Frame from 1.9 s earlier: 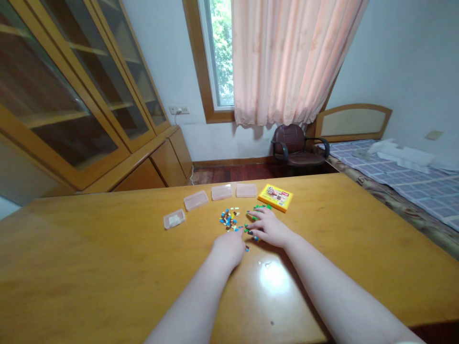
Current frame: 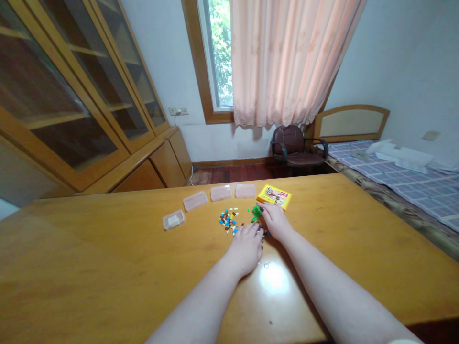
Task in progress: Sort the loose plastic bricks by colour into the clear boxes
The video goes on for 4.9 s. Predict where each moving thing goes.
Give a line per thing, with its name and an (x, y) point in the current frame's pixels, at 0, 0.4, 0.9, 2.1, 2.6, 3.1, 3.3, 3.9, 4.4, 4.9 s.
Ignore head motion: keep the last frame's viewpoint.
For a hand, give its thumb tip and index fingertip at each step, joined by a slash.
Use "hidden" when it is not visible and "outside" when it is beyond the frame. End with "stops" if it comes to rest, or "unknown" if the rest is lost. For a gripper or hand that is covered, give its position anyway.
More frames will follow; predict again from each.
green plastic bricks: (257, 213) (261, 209) (262, 208) (257, 207) (263, 208) (260, 211) (255, 209) (263, 208) (272, 207) (270, 210)
left hand: (261, 245)/(264, 230) (260, 251)/(254, 228) (255, 244)/(245, 224) (254, 240)/(255, 223) (266, 256)/(259, 231) (276, 256)/(271, 231) (271, 253)/(265, 229) (238, 220)/(234, 207) (237, 215)/(237, 205) (238, 215)/(239, 206)
right hand: (262, 209)/(256, 205) (256, 221)/(248, 214) (252, 227)/(247, 215) (255, 216)/(255, 220) (255, 222)/(248, 215) (274, 199)/(259, 201) (268, 201)/(253, 207) (245, 226)/(242, 212) (254, 220)/(257, 207) (260, 236)/(256, 219)

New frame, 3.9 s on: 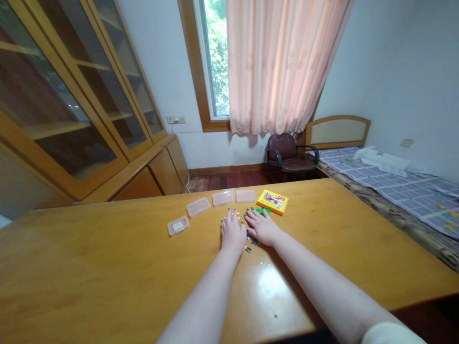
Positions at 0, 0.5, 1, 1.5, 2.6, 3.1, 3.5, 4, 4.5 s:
left hand: (240, 224)/(235, 212) (239, 219)/(238, 210) (240, 219)/(240, 211) (240, 220)/(241, 211) (231, 215)/(232, 208) (223, 212)/(225, 205) (237, 222)/(238, 211) (220, 213)/(225, 211) (225, 220)/(230, 219)
right hand: (246, 230)/(243, 217) (255, 223)/(257, 211) (261, 238)/(256, 223) (265, 229)/(261, 214) (231, 243)/(237, 215) (243, 205)/(236, 202) (247, 216)/(239, 213) (244, 223)/(241, 218) (243, 222)/(237, 220)

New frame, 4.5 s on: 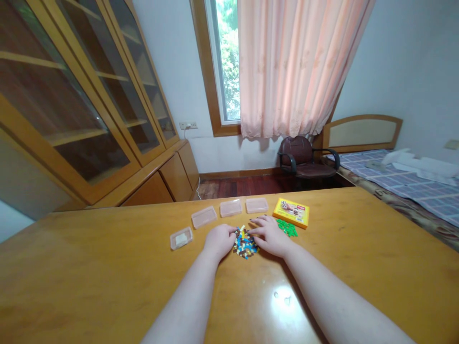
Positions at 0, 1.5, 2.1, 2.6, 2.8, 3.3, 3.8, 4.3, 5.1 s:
blue plastic bricks: hidden hidden hidden (247, 220) (247, 220) (259, 219) stops
left hand: (234, 234)/(239, 232) (234, 231)/(241, 232) (234, 229)/(240, 229) (230, 229)/(237, 225) (236, 230)/(241, 220) (234, 223)/(239, 218) (229, 227)/(235, 222) (231, 229)/(231, 235) (228, 228)/(233, 224)
right hand: (254, 238)/(247, 234) (249, 239)/(245, 228) (244, 242)/(241, 227) (255, 225)/(255, 218) (255, 226)/(255, 229) (245, 239)/(242, 224) (253, 228)/(255, 228) (245, 246)/(239, 229) (247, 240)/(242, 227)

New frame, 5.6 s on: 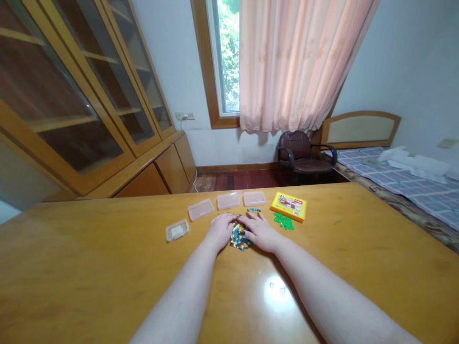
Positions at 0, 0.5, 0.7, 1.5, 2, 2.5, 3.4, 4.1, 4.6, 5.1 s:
left hand: (231, 223)/(239, 218) (234, 227)/(244, 225) (236, 230)/(248, 225) (235, 229)/(244, 225) (235, 228)/(243, 225) (232, 226)/(241, 224) (234, 227)/(243, 222) (232, 226)/(242, 226) (229, 223)/(235, 227) (230, 224)/(237, 227)
right hand: (244, 233)/(237, 219) (255, 214)/(251, 223) (254, 217)/(252, 230) (251, 224)/(254, 226) (255, 220)/(254, 221) (253, 225)/(246, 219) (252, 220)/(250, 223) (250, 226)/(249, 234) (255, 215)/(253, 222) (250, 221)/(247, 226)

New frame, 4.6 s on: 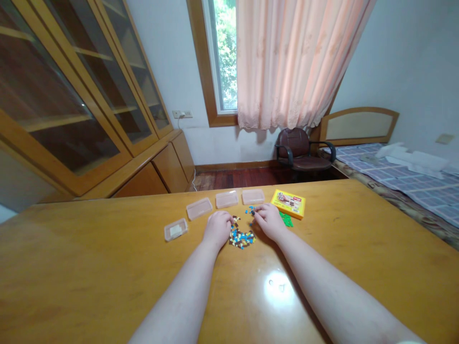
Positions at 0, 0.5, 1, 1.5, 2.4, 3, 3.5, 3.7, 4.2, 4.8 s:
left hand: (228, 222)/(234, 225) (229, 223)/(236, 225) (234, 225)/(242, 223) (235, 225)/(244, 225) (233, 223)/(238, 227) (235, 228)/(241, 234) (237, 229)/(243, 236) (237, 230)/(244, 236) (234, 226)/(240, 231) (233, 225)/(240, 231)
right hand: (254, 213)/(251, 221) (249, 220)/(246, 224) (249, 220)/(246, 219) (247, 222)/(243, 221) (244, 228)/(249, 238) (245, 224)/(249, 234) (247, 221)/(250, 229) (250, 216)/(253, 225) (244, 229)/(251, 239) (243, 233)/(251, 240)

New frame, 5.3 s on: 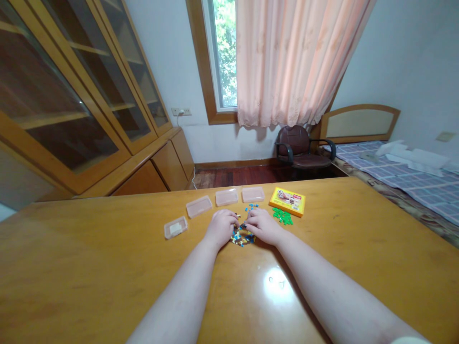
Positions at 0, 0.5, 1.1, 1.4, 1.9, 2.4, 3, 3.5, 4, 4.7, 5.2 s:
left hand: (232, 223)/(241, 227) (234, 224)/(243, 229) (236, 227)/(246, 223) (240, 231)/(248, 237) (240, 232)/(249, 237) (241, 233)/(249, 239) (246, 235)/(249, 235) (244, 231)/(245, 231) (236, 222)/(241, 220) (230, 221)/(238, 218) (234, 224)/(242, 218)
right hand: (244, 225)/(248, 231) (250, 214)/(253, 224) (248, 220)/(252, 230) (248, 219)/(253, 230) (247, 221)/(253, 232) (249, 218)/(253, 230) (247, 226)/(249, 227) (251, 214)/(253, 225) (249, 218)/(254, 229) (247, 224)/(244, 224) (249, 216)/(248, 222)

